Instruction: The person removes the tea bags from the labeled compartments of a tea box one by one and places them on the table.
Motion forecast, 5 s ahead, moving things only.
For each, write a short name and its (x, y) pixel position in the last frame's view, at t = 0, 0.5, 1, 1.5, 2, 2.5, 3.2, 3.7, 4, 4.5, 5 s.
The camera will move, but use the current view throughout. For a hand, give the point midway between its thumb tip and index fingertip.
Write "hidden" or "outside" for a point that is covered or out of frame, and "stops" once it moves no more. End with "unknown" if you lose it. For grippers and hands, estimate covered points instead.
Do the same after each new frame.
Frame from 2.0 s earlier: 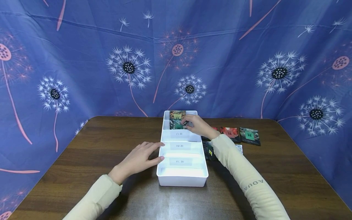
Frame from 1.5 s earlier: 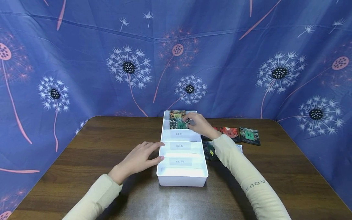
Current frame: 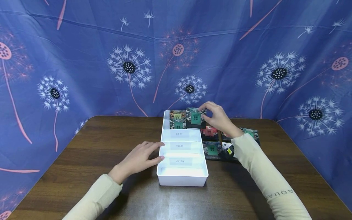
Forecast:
green-label tea bag: (195, 118) (208, 121) (219, 128) (231, 134) (248, 141) (258, 149) (255, 153) stops
right hand: (203, 114) (217, 117) (229, 124) (242, 131) (260, 138) (269, 144) (266, 149) (265, 151) (264, 152) (261, 147) (245, 143)

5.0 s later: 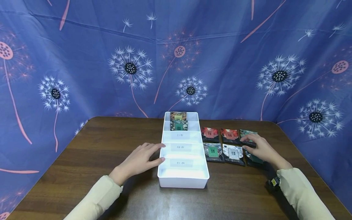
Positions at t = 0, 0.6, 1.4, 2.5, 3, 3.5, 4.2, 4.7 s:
right hand: (246, 145) (227, 141) (207, 130) (190, 122) (187, 123) stops

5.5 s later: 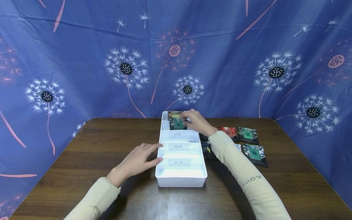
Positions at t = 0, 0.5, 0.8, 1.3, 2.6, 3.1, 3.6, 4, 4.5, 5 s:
green-label tea bag: (178, 124) (181, 120) (183, 118) (192, 119) (217, 135) (219, 150) (217, 157) (216, 162) (216, 167) (216, 169)
right hand: (184, 121) (188, 116) (191, 114) (200, 114) (228, 132) (229, 144) (226, 152) (224, 156) (224, 161) (222, 162)

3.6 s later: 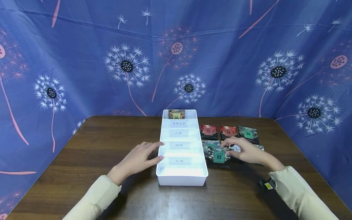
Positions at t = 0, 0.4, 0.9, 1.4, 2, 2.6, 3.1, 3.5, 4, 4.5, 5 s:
green-label tea bag: (218, 156) (217, 161) (217, 166) (216, 168) (216, 171) stops
right hand: (227, 152) (225, 156) (225, 160) (223, 161) (223, 162) (223, 165) (224, 165) (223, 158) (218, 146) (211, 134) (204, 122)

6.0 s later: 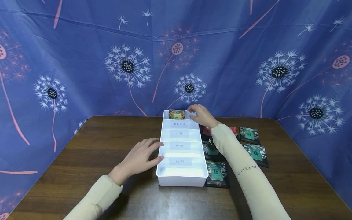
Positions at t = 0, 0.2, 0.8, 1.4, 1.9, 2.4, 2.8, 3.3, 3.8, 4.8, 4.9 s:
yellow-label tea bag: (177, 115) (177, 115) (177, 115) (177, 115) (177, 115) (177, 115) (177, 115) (178, 115) (180, 112) (186, 108) (186, 109)
right hand: (192, 113) (190, 113) (189, 111) (187, 112) (186, 113) (185, 116) (185, 117) (186, 116) (187, 112) (194, 105) (195, 107)

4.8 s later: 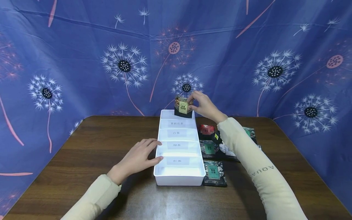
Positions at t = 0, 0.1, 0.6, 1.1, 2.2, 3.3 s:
yellow-label tea bag: (183, 108) (184, 108) (189, 118) (201, 127) (235, 149) (239, 170)
right hand: (192, 105) (192, 106) (199, 116) (212, 125) (248, 147) (250, 166)

